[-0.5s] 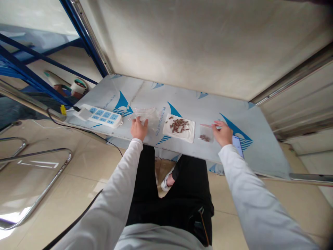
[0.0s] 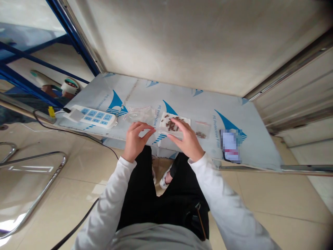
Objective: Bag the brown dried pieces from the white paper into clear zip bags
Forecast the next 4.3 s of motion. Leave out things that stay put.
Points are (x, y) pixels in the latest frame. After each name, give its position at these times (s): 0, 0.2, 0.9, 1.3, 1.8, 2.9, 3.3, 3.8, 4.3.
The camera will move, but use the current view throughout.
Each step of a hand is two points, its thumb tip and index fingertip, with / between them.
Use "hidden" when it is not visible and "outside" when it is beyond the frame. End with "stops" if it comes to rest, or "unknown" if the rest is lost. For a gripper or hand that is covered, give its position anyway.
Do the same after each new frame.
small clear zip bag: (155, 133) (159, 140) (167, 156) (168, 156) (160, 161) (154, 157) (155, 151) (166, 144) (163, 143)
left hand: (154, 130)/(153, 129) (158, 136)/(152, 132) (165, 156)/(163, 159) (173, 164)/(172, 146) (168, 162)/(164, 157) (163, 158)/(159, 155) (163, 152)/(160, 149) (174, 145)/(172, 139) (171, 144)/(166, 140)
right hand: (171, 134)/(170, 122) (168, 136)/(162, 134) (173, 154)/(171, 162) (171, 157)/(172, 167) (184, 129)/(180, 128) (176, 129)/(172, 126) (178, 126)/(176, 124) (169, 142)/(164, 140) (177, 132)/(173, 129)

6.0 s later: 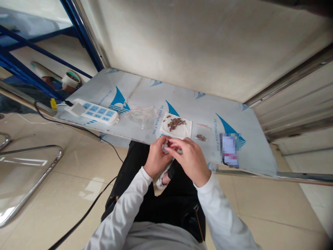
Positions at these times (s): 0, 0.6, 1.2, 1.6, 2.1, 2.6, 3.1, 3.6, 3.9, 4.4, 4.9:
small clear zip bag: (166, 147) (176, 155) (177, 154) (175, 158) (177, 159) (187, 156) (186, 149) (208, 131) stops
small clear zip bag: hidden hidden hidden hidden hidden hidden hidden (137, 119) (154, 128) (168, 145) (169, 153)
left hand: (171, 150)/(172, 143) (167, 147)/(168, 147) (171, 151)/(171, 149) (173, 153)/(173, 151) (176, 154)/(175, 154) (192, 152)/(191, 152) (182, 136)/(187, 145) (138, 121)/(133, 119) (156, 127)/(152, 126) (165, 140)/(160, 137) (173, 147)/(172, 148)
right hand: (167, 150)/(166, 143) (190, 152)/(188, 154) (185, 156)/(185, 145) (178, 156)/(176, 155) (181, 158)/(180, 157) (194, 155)/(192, 153) (200, 145)/(195, 143) (211, 128)/(215, 126) (183, 132)/(186, 124) (177, 139)/(172, 139) (172, 155)/(171, 149)

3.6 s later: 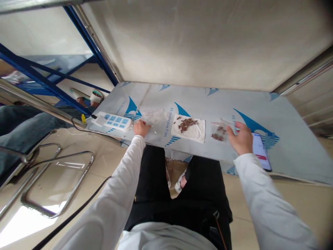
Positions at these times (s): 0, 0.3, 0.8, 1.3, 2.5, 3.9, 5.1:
small clear zip bag: (148, 124) (162, 131) (177, 147) (178, 155) (179, 156) (182, 148) (171, 149)
left hand: (150, 126)/(145, 124) (165, 130)/(161, 129) (173, 142)/(169, 140) (182, 149)/(182, 150) (184, 164)/(184, 146) (188, 151)/(186, 144) (178, 150)/(175, 142)
right hand: (227, 126)/(232, 123) (192, 133)/(195, 125) (185, 140)/(181, 141) (181, 157)/(181, 151) (182, 157)/(186, 168) (181, 148)/(178, 146) (184, 129)/(183, 129)

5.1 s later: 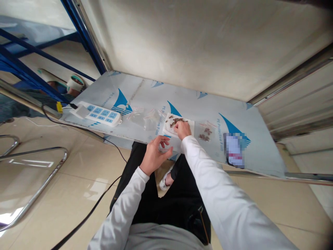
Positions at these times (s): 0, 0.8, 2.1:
small clear zip bag: (164, 147) (166, 146) (184, 151)
left hand: (171, 148)/(168, 141) (173, 148)/(170, 141) (176, 149)/(175, 149)
right hand: (176, 128)/(175, 128) (177, 131)/(177, 130) (188, 158)/(190, 144)

